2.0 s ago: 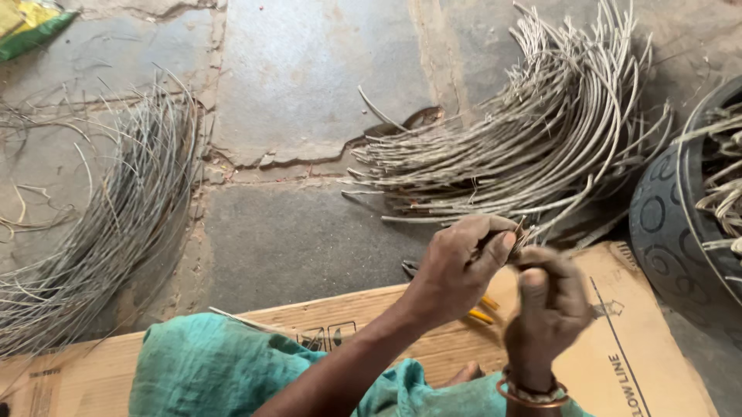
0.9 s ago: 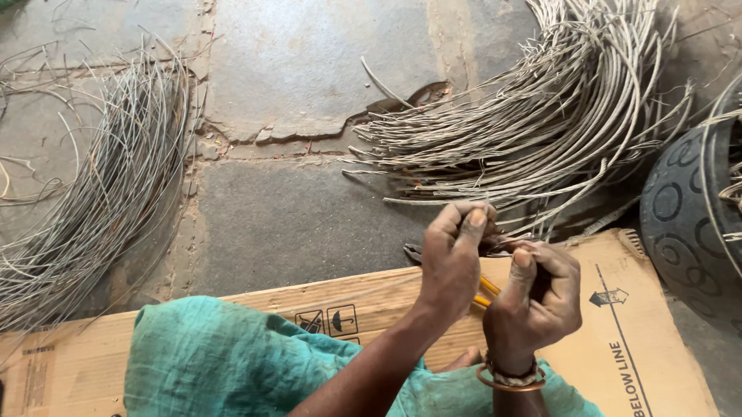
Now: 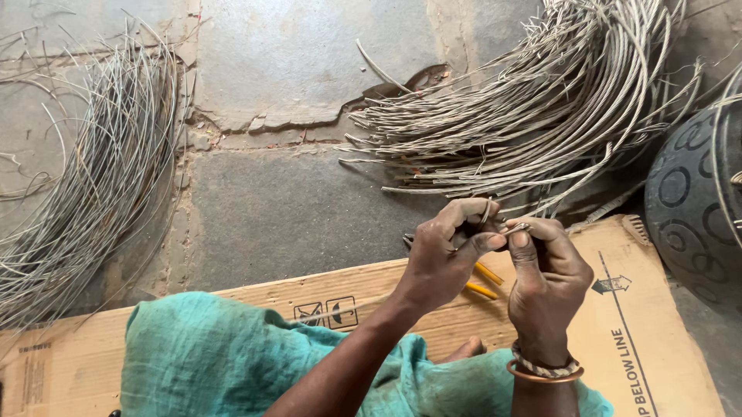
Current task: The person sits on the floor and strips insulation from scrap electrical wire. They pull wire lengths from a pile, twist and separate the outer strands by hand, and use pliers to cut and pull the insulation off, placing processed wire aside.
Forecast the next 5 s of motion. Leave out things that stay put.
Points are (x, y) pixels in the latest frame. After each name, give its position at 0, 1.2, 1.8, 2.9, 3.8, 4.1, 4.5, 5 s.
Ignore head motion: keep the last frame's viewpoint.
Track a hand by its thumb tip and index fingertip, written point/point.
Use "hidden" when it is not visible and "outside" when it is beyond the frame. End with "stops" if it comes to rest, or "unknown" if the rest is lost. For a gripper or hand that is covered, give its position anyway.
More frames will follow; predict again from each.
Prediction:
twisted grey stranded cable: (493, 227) (377, 305) (374, 306) (350, 328) (358, 317) (351, 321) (358, 321) (335, 320)
left hand: (501, 236)/(495, 208) (477, 217)/(479, 197) (477, 222)/(481, 203) (482, 269)/(483, 230) (475, 252)/(477, 227) (478, 261)/(482, 229) (472, 250)/(475, 223) (471, 250)/(469, 237)
right hand: (515, 231)/(515, 225) (498, 237)/(504, 238) (493, 235)/(494, 236) (502, 263)/(508, 250) (490, 251)/(495, 230) (488, 259)/(495, 242) (488, 246)/(494, 231) (484, 238)/(521, 220)

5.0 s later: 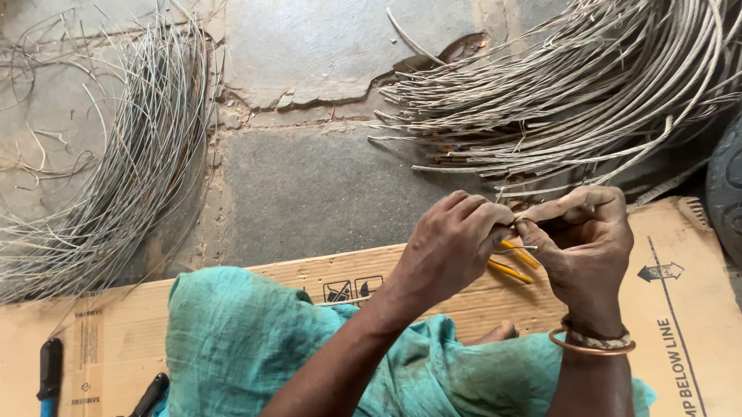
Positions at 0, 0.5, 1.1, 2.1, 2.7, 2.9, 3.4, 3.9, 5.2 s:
twisted grey stranded cable: (365, 299) (510, 222) (394, 276) (500, 217) (500, 219) (360, 292) (388, 288) (370, 300) (400, 295)
left hand: (509, 232)/(507, 219) (503, 230)/(503, 216) (504, 236)/(500, 223) (494, 216)/(494, 194) (499, 226)/(498, 209) (501, 227)/(506, 205) (498, 231)/(493, 199) (490, 213)/(498, 216) (501, 254)/(483, 231)
right hand: (523, 220)/(565, 201) (520, 222)/(546, 199) (523, 224)/(565, 201) (519, 225)/(510, 224) (511, 212)/(518, 204) (518, 205)/(523, 207) (514, 219)/(517, 210) (510, 216)/(514, 208) (496, 207)/(500, 196)

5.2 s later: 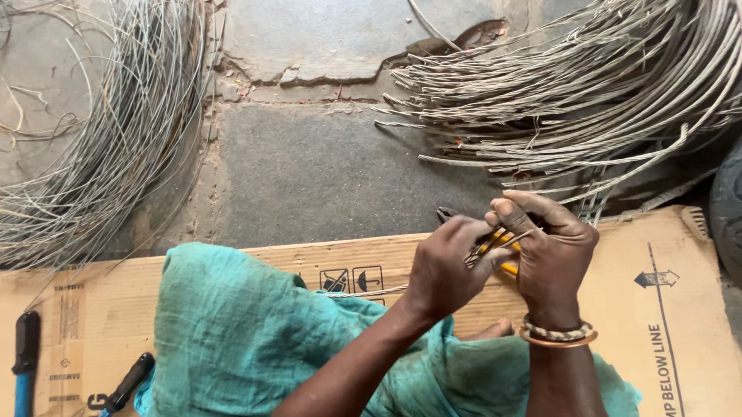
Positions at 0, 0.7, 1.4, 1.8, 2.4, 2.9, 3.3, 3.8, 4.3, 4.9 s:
twisted grey stranded cable: (400, 288) (508, 221) (459, 248) (430, 245) (435, 244) (433, 213) (451, 251) (457, 229) (463, 236) (497, 220)
left hand: (507, 253)/(490, 228) (526, 199)/(538, 202) (613, 250)/(606, 223) (560, 193)/(566, 189) (559, 232)/(560, 201) (547, 168)/(553, 173) (554, 213)/(546, 227) (534, 187)/(533, 206) (530, 217)/(516, 230) (544, 194)/(536, 224)
right hand: (505, 205)/(511, 194) (527, 220)/(555, 196) (648, 217)/(626, 214) (592, 218)/(580, 216) (590, 191)/(587, 180) (563, 209)/(553, 195) (593, 198)/(582, 194) (575, 223)/(569, 217) (587, 186)/(581, 175) (573, 186)/(557, 171)

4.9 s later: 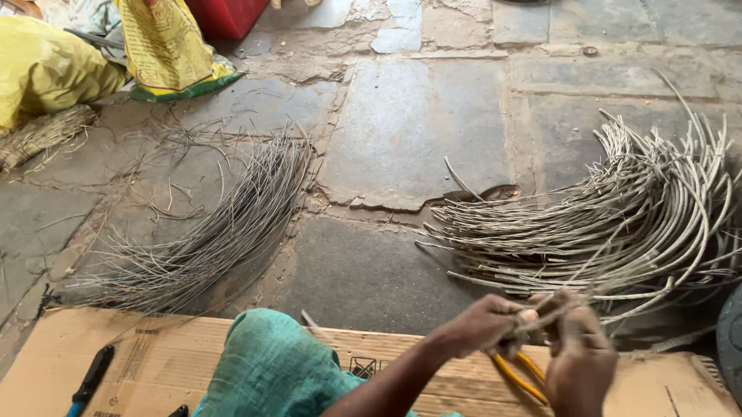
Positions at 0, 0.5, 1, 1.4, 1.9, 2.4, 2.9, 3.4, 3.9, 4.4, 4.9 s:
twisted grey stranded cable: (510, 329) (506, 359) (477, 339) (517, 352) (532, 345) (543, 326) (558, 349) (532, 305) (556, 332) (558, 349) (572, 347)
thin single core wire: hidden hidden hidden hidden hidden hidden hidden hidden (626, 338) (540, 287) hidden
left hand: (547, 308)/(543, 336) (535, 336)/(531, 355) (507, 291)/(510, 311) (550, 333)/(550, 354) (530, 327)/(507, 349) (551, 316)/(542, 348) (517, 357)/(498, 362) (512, 307)/(502, 322) (540, 333)/(525, 348) (529, 307)/(524, 334) (546, 329)/(532, 340)
right hand: (574, 307)/(560, 294) (570, 312)/(552, 301) (565, 322)/(542, 333) (572, 312)/(570, 297) (624, 327)/(606, 321) (666, 336)/(654, 312) (602, 311)/(591, 302) (603, 316)/(585, 313) (590, 305)/(581, 288) (611, 332)/(584, 322) (601, 312)/(592, 298)

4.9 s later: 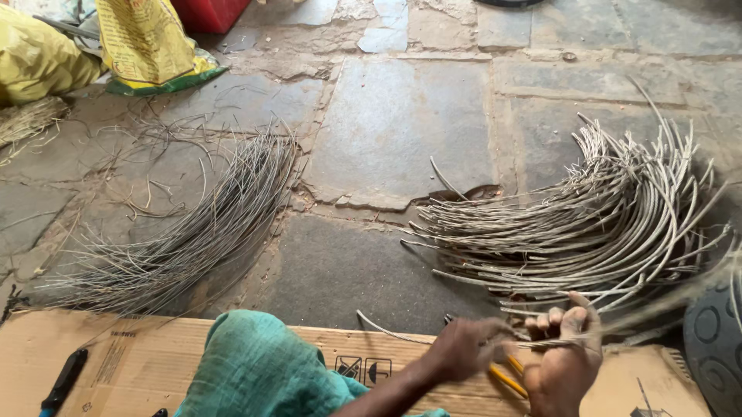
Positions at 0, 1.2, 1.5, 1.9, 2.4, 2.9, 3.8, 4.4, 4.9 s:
twisted grey stranded cable: (551, 342) (571, 325) (556, 327) (562, 324) (546, 273) (520, 260) (599, 348) (584, 374) (605, 344)
thin single core wire: hidden (501, 305) (509, 267) (514, 279) (520, 294) (527, 309) hidden hidden hidden
left hand: (527, 325)/(513, 336) (495, 307)/(484, 329) (501, 270)/(496, 296) (509, 343)/(509, 308) (514, 304)/(506, 313) (514, 291)/(519, 313) (537, 342)/(517, 357) (555, 319)/(532, 340) (530, 356)/(527, 340)
right hand: (578, 308)/(570, 295) (592, 316)/(592, 302) (544, 328)/(524, 337) (610, 310)/(605, 291) (558, 303)/(551, 294) (574, 305)/(571, 283) (667, 334)/(657, 317) (711, 357)/(698, 336) (679, 336)/(671, 315)

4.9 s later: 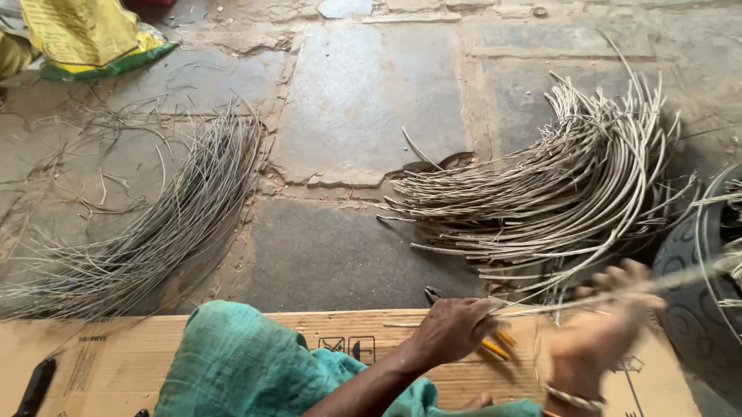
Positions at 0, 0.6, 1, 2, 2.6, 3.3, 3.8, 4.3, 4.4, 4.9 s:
twisted grey stranded cable: (580, 302) (553, 275) (545, 254) (489, 245) (472, 246) (472, 246) (472, 246) (479, 251) (478, 248) (536, 252)
thin single core wire: hidden hidden (525, 305) (581, 292) (565, 276) (208, 236) hidden hidden hidden hidden
left hand: (509, 321)/(506, 305) (481, 332)/(473, 340) (476, 298)/(475, 316) (467, 284)/(466, 294) (470, 329)/(483, 320) (187, 254)/(199, 245) (202, 257)/(210, 249) (429, 288)/(428, 292) (424, 290)/(427, 294) (443, 280)/(448, 265)
right hand: (649, 288)/(641, 268) (595, 272)/(592, 258) (597, 260)/(584, 248) (616, 284)/(599, 275) (604, 256)/(600, 253) (562, 253)/(534, 252) (549, 254)/(535, 257) (517, 266)/(513, 262) (502, 262)/(511, 256) (524, 261)/(535, 236)

